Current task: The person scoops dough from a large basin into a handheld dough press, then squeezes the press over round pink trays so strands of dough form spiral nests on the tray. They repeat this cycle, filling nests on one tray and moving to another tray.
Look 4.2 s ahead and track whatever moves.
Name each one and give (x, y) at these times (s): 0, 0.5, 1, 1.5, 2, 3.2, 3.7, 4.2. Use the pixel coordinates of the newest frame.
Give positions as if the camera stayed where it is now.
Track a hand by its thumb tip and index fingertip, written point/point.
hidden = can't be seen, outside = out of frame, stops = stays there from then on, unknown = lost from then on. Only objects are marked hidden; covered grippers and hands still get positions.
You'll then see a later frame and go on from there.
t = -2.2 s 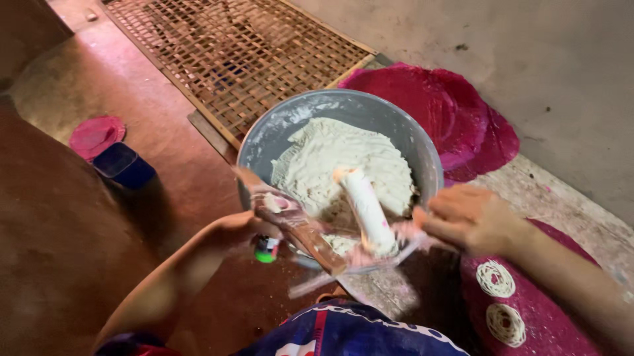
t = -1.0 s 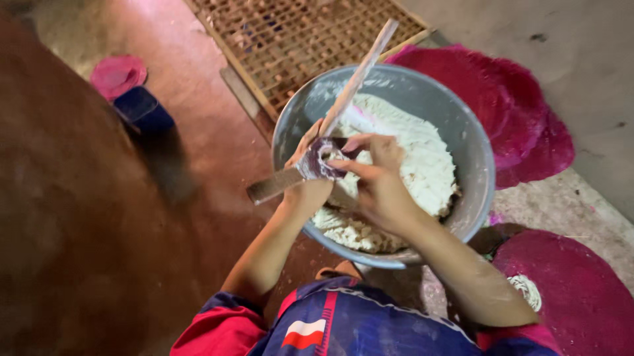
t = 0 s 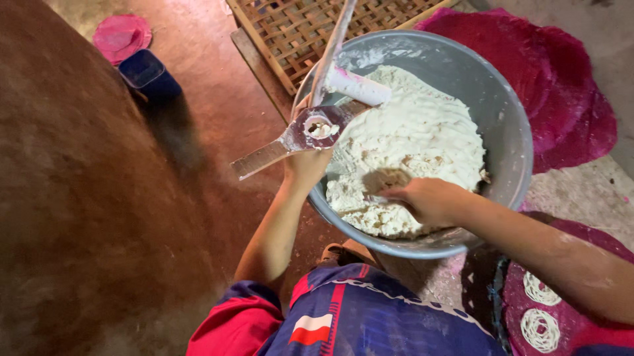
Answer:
wooden dough press: (319, 124) (364, 136) (373, 148) (360, 126) (375, 146) (371, 143) (350, 114) (362, 99)
thin dough spatula: (378, 199) (460, 165) (453, 174) (463, 145) (455, 168) (433, 147) (424, 132) (404, 148)
left hand: (335, 129)/(321, 103) (373, 137)/(368, 104) (392, 170)/(386, 138) (373, 146)/(373, 111) (388, 152)/(390, 117) (376, 155)/(384, 110) (369, 127)/(356, 89) (364, 122)/(350, 65)
right hand: (400, 206)/(380, 197) (509, 180)/(480, 165) (505, 192)/(482, 170) (518, 210)/(516, 173) (539, 205)/(506, 174) (536, 180)/(503, 157) (462, 172)/(450, 143) (411, 161)/(405, 133)

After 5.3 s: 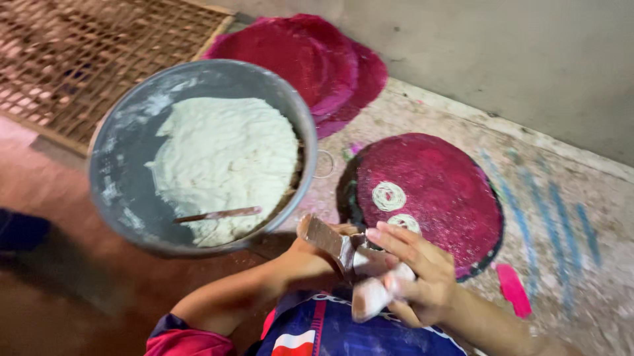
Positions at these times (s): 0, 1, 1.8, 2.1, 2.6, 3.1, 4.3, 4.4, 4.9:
wooden dough press: (359, 262) (500, 226) (447, 210) (425, 201) (424, 198) (434, 201) (438, 162) (437, 154) (436, 150)
round tray with pink mesh liner: (426, 206) (428, 218) (436, 219) stops
left hand: (364, 277)/(367, 255) (359, 220)/(354, 205) (395, 150)/(414, 139) (371, 140)/(383, 139) (369, 136)/(381, 138) (384, 155)/(401, 177) (372, 108)/(388, 116) (374, 99)/(391, 108) (376, 94)/(394, 100)
right hand: (378, 285)/(376, 269) (507, 289)/(480, 245) (503, 234)/(461, 250) (458, 225)/(442, 261) (458, 220)/(448, 259) (467, 219)/(454, 243) (465, 174)/(463, 209) (462, 166)/(460, 195) (461, 164)/(461, 191)

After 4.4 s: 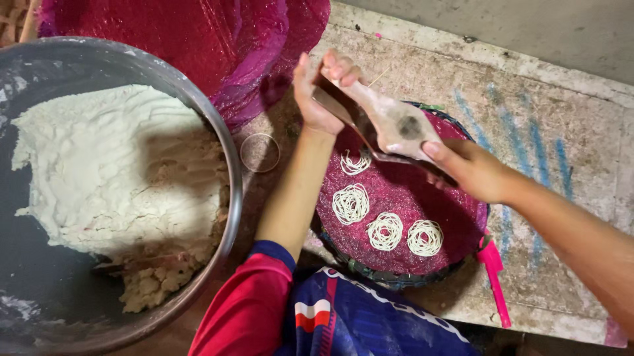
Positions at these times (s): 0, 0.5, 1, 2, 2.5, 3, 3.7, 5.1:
wooden dough press: (396, 131) (395, 122) (389, 121) (431, 110) (435, 99) (439, 87) (471, 113) (503, 99)
left hand: (301, 58)/(328, 71) (303, 48)/(330, 56) (325, 110)/(338, 122) (347, 34)/(368, 55) (354, 28)/(377, 42) (373, 71)/(373, 88) (410, 24)/(426, 51) (437, 92)/(424, 83)
right hand: (429, 144)/(427, 172) (428, 138)/(429, 163) (423, 142)/(413, 157) (462, 124)/(456, 155) (464, 116)/(461, 143) (466, 109)/(459, 132) (495, 133)/(488, 161) (515, 128)/(503, 144)

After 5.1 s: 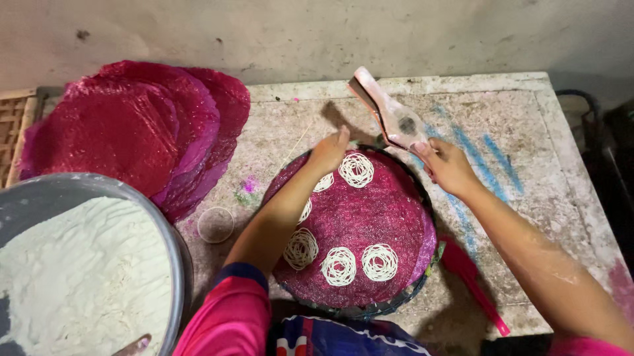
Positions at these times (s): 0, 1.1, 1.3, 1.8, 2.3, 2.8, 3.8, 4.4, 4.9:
wooden dough press: (398, 124) (248, 312) (218, 295) (192, 294) (143, 283) (45, 344) outside outside outside
thin dough spatula: (133, 347) (133, 347) (133, 347) (133, 347) hidden hidden hidden (57, 329) outside
small clump of dough strands: hidden (332, 225) (332, 225) (359, 174) (309, 172) outside outside hidden hidden
left hand: (353, 131)/(346, 126) (221, 350)/(241, 351) (229, 332)/(245, 328) (211, 323)/(202, 299) (169, 301)/(152, 288) (81, 327)/(9, 327) outside outside outside
right hand: (416, 144)/(418, 159) (319, 260)/(317, 269) (327, 176)/(323, 146) (362, 166)/(359, 158) (326, 153)/(322, 142) outside (166, 323)/(128, 336) (65, 321)/(62, 311) (34, 355)/outside

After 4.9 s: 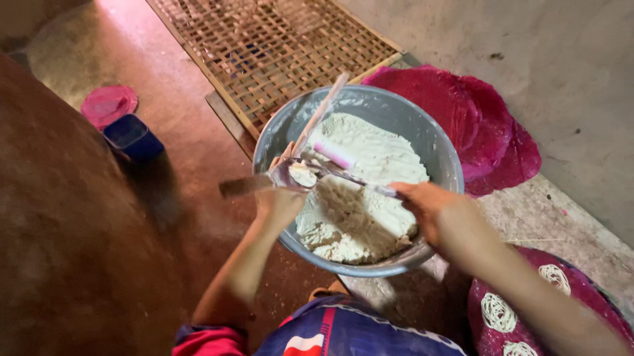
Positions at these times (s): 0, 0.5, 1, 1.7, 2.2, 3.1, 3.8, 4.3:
wooden dough press: (297, 168) (313, 150) (330, 193) (294, 162) (280, 129) (556, 344) outside outside
thin dough spatula: (352, 179) (359, 191) (359, 187) (359, 182) (336, 197) (328, 213) stops
round tray with pink mesh liner: (550, 311) (550, 311) (550, 311) (550, 311) (550, 311) (550, 311) (542, 347) (527, 348)
left hand: (316, 184)/(309, 152) (323, 171)/(315, 145) (345, 210)/(334, 166) (311, 178)/(284, 131) (297, 158)/(292, 143) outside/(543, 347) (458, 320)/(451, 280) (502, 262)/(508, 250)
right hand: (406, 209)/(392, 188) (373, 208)/(368, 184) (371, 215)/(362, 199) (392, 206)/(386, 184) (364, 214)/(355, 186) outside outside outside

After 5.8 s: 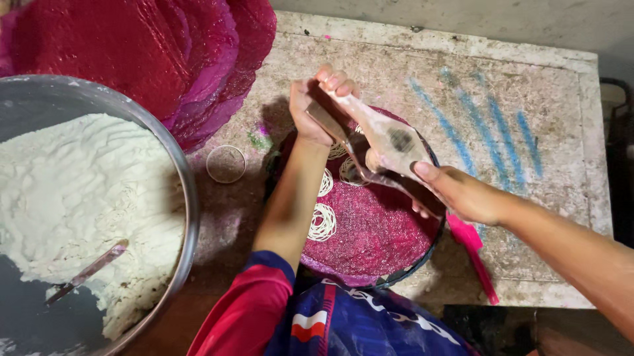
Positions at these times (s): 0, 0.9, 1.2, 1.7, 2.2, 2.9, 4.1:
wooden dough press: (384, 148) (412, 127) (402, 202) (381, 199) (386, 199) (408, 175) (427, 179)
left hand: (301, 82)/(318, 83) (342, 136)/(340, 122) (307, 145)/(354, 130) (294, 128)/(315, 146) (301, 129)/(320, 145) (349, 172)/(349, 160) (353, 107)/(373, 126)
right hand: (423, 165)/(418, 207) (446, 154)/(431, 178) (448, 213)/(422, 233) (421, 217)/(420, 247) (424, 214)/(429, 247) (439, 205)/(432, 222) (462, 200)/(458, 228)

